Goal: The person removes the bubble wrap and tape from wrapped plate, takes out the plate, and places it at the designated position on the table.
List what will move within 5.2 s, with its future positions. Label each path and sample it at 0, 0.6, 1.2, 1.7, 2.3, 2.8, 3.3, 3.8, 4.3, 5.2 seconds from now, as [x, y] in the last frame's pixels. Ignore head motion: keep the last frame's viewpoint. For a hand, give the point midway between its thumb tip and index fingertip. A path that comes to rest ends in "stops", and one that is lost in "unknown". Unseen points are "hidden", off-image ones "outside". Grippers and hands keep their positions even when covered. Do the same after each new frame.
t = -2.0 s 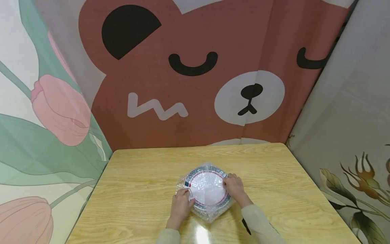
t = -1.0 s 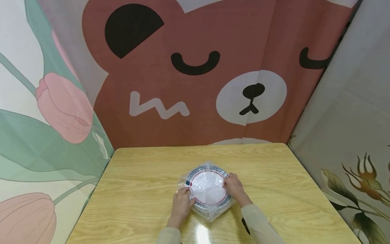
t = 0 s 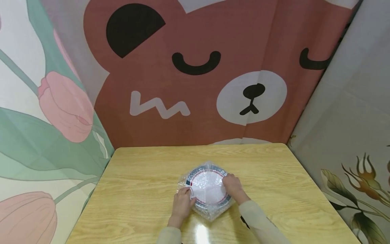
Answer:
clear tape strip: [208, 185] [208, 185] [208, 184] [209, 185] [209, 185] [207, 184] [206, 184] [201, 182] [192, 184] [179, 188]

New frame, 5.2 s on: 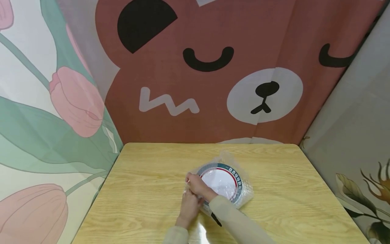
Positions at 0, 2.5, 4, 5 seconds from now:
clear tape strip: [186, 186] [176, 185] [181, 194] [181, 194]
right hand: [190, 183] [173, 184] [229, 185] [252, 203]

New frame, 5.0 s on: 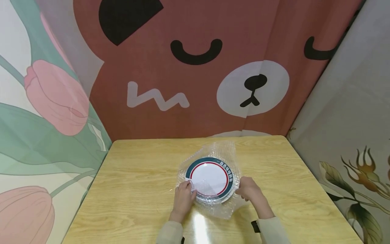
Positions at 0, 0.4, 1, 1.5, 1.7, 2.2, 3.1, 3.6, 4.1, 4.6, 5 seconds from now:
right hand: [242, 194] [250, 209] [253, 225] [252, 227] [252, 223] [240, 173] [233, 171] [233, 166] [203, 157] [191, 160] [188, 163]

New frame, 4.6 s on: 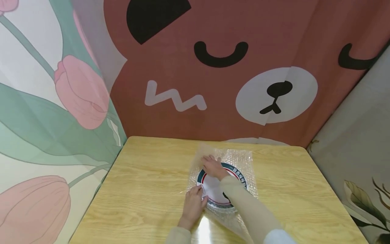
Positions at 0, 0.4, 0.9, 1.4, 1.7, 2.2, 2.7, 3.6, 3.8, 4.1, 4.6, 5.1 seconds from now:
clear bubble wrap sheet: [223, 190] [223, 190] [223, 190] [222, 190] [222, 190] [223, 192] [223, 192] [223, 193] [224, 194] [223, 194] [223, 197] [223, 199]
right hand: [204, 163] [200, 167] [200, 171] [212, 174] [223, 190] [226, 200] [225, 201] [221, 206] [220, 208] [219, 211] [214, 220] [207, 230]

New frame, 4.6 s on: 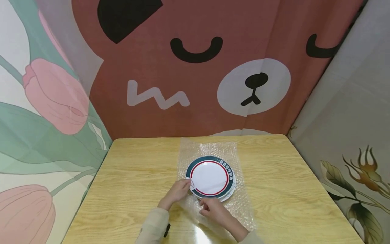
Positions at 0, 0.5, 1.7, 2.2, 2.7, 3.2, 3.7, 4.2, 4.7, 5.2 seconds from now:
right hand: [202, 211] [196, 221] [189, 239] [190, 240] [189, 240] [191, 229] [200, 213] [208, 201] [215, 192] [226, 185]

